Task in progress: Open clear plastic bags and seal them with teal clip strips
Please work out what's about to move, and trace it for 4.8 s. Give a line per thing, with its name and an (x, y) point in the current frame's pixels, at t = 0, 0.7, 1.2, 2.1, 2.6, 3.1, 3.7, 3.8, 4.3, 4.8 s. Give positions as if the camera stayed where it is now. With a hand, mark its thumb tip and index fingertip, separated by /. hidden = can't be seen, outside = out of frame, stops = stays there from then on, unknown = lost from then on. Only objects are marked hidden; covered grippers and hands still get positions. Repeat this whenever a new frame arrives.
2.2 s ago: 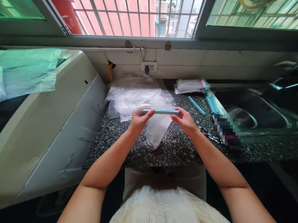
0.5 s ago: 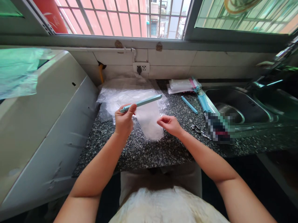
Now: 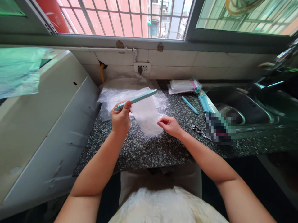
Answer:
teal clip strip: (137, 99) (132, 97) (130, 95) (136, 99) (142, 107) (148, 104) (181, 87) (186, 86) (209, 69) (199, 76)
clear plastic bag: (146, 115) (143, 111) (141, 108) (143, 113) (145, 120) (146, 120) (170, 106) (173, 106) (193, 81) (185, 81)
left hand: (132, 98)/(128, 105) (125, 96)/(122, 104) (122, 96)/(120, 103) (129, 101)/(126, 103) (140, 109)/(137, 106) (148, 114)/(144, 106) (163, 121)/(161, 122) (166, 118)/(163, 119) (177, 90)/(175, 90) (174, 79)/(173, 81)
right hand: (157, 123)/(158, 126) (157, 124)/(158, 128) (157, 125)/(157, 128) (160, 117)/(161, 114) (151, 108)/(150, 100) (155, 104)/(154, 104) (185, 94)/(185, 95) (188, 94)/(188, 94) (208, 78)/(209, 79) (198, 79)/(199, 78)

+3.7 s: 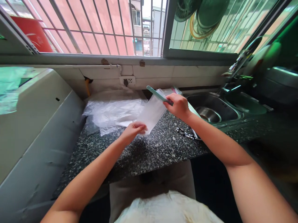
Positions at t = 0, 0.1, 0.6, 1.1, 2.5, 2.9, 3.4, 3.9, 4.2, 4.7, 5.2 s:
teal clip strip: (160, 95) (164, 94) (182, 79) (178, 85) (176, 92) stops
clear plastic bag: (152, 113) (155, 112) (171, 89) (167, 90) (165, 93) stops
left hand: (148, 126)/(146, 128) (151, 123)/(149, 125) (159, 98)/(158, 98) (157, 89)/(157, 91) (130, 100)/(131, 101) (145, 124)/(146, 125) (147, 123)/(148, 126) (138, 125)/(138, 128) (138, 124)/(139, 126) (134, 137)/(136, 137) (142, 123)/(143, 124)
right hand: (164, 101)/(165, 102) (167, 100)/(168, 101) (183, 87)/(184, 87) (178, 87)/(179, 87) (159, 106)/(160, 106) (155, 121)/(153, 123) (155, 121)/(153, 123) (149, 122)/(149, 123) (142, 125)/(144, 128) (148, 114)/(150, 116) (149, 116)/(148, 118)

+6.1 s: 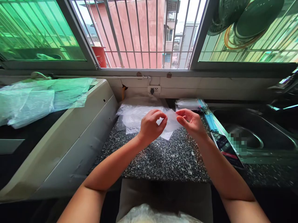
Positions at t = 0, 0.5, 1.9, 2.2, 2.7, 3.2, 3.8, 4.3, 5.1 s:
clear plastic bag: (170, 125) (162, 134) (160, 132) stops
left hand: (165, 117)/(165, 120) (164, 120)/(163, 124) (162, 116)/(161, 119) (161, 115)/(159, 118) (162, 115)/(160, 117) (164, 116)/(161, 118) (162, 116)/(160, 118) (161, 115)/(159, 117) (164, 117)/(162, 119)
right hand: (176, 117)/(175, 116) (167, 119)/(169, 118) (164, 118)/(165, 119) stops

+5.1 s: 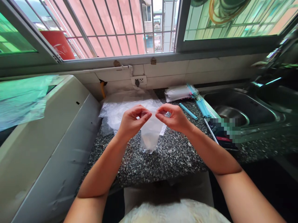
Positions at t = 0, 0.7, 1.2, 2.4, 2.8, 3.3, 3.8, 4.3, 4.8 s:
clear plastic bag: (151, 131) (150, 128) (151, 130) (150, 131) (147, 129) (144, 126) (143, 126) (140, 124) (138, 122)
left hand: (153, 114)/(151, 117) (151, 112)/(147, 117) (154, 115)/(151, 115) (153, 115)/(152, 114) (149, 112)/(147, 115) (144, 109)/(142, 113) (143, 109)/(141, 112) (136, 106)/(133, 109) (133, 105)/(132, 107)
right hand: (155, 115)/(157, 117) (156, 113)/(158, 116) (156, 114)/(158, 118) (155, 115)/(157, 119) (152, 120)/(155, 120) (150, 121)/(153, 125) (149, 123)/(153, 126) (148, 125)/(151, 128) (147, 128)/(150, 129)

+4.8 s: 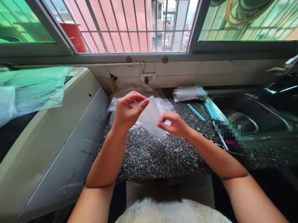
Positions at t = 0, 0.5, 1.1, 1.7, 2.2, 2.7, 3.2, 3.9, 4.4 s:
clear plastic bag: (151, 118) (148, 117) (142, 114) (139, 113) (137, 111) (136, 111) (137, 111) (134, 110) (134, 109)
left hand: (149, 100)/(148, 103) (146, 98)/(144, 101) (139, 94)/(134, 97) (133, 93)/(131, 95) (130, 92)/(127, 93) (129, 91)/(126, 92) (128, 91)/(125, 92) (124, 90)/(121, 91) (124, 90)/(121, 91)

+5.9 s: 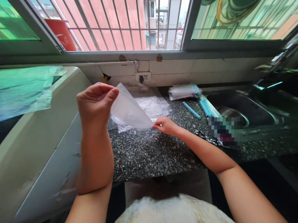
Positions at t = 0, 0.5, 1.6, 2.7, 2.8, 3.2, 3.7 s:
clear plastic bag: (129, 110) (136, 112) (143, 114) (146, 116) (146, 116) (143, 113) (152, 120)
left hand: (121, 89)/(116, 90) (132, 93)/(129, 95) (141, 99)/(139, 100) (146, 101)/(144, 103) (145, 101)/(144, 103) (141, 97)/(138, 100) (153, 104)/(151, 107)
right hand: (153, 126)/(153, 130) (152, 124)/(155, 127) (153, 123)/(155, 125) (155, 121)/(156, 124) (155, 120)/(156, 124) (152, 118)/(154, 121) (154, 120)/(157, 121)

